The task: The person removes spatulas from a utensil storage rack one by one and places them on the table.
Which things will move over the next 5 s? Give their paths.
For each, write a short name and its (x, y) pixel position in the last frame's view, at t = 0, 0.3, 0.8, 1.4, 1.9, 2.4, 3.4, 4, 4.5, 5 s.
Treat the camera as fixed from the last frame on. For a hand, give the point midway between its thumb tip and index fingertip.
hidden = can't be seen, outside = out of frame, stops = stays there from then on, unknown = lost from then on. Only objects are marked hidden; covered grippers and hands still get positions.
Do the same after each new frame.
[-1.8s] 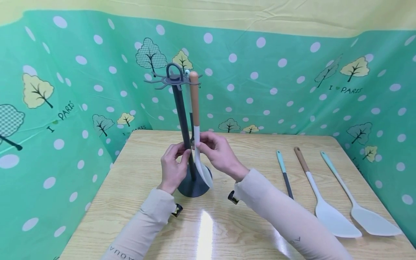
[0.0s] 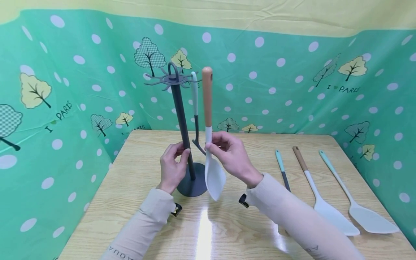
white spatula with wooden handle: (209, 137) (216, 135) (229, 137) (239, 142) (246, 146) (252, 154) (261, 170) (262, 175) (262, 177) (261, 179)
right hand: (204, 143) (211, 143) (225, 143) (234, 147) (242, 150) (248, 155) (259, 167) (261, 171) stops

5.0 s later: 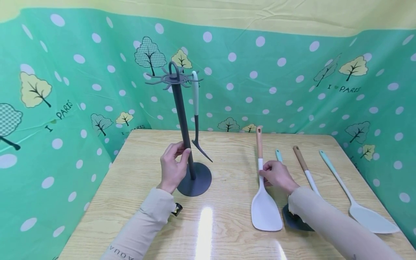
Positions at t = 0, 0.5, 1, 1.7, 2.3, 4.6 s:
right hand: (260, 173) (257, 174) (256, 177) (256, 179) (256, 179) (227, 154)

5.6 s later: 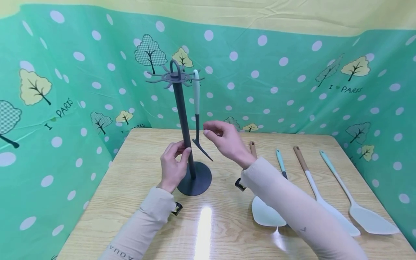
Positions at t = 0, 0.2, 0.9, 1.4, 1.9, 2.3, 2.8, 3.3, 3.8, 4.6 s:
black spatula with mint handle: (198, 121) (198, 121) (199, 124) (201, 129) (202, 131) (208, 129) (226, 128) (233, 137) (235, 146) (233, 162)
right hand: (201, 128) (198, 122) (194, 131) (196, 136) (197, 138) (202, 138) (219, 137) (227, 143) (230, 150) (229, 161)

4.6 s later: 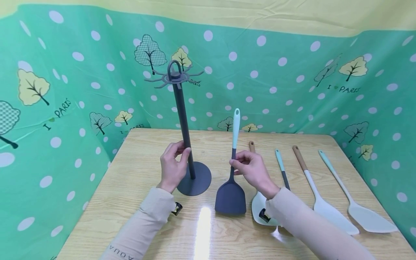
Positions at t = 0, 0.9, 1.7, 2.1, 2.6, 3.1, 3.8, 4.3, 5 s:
black spatula with mint handle: (233, 162) (230, 176) (233, 173) (232, 175) (231, 176) stops
right hand: (229, 161) (227, 172) (229, 170) (229, 171) (229, 172) (228, 174) (229, 176) (229, 176) (227, 171)

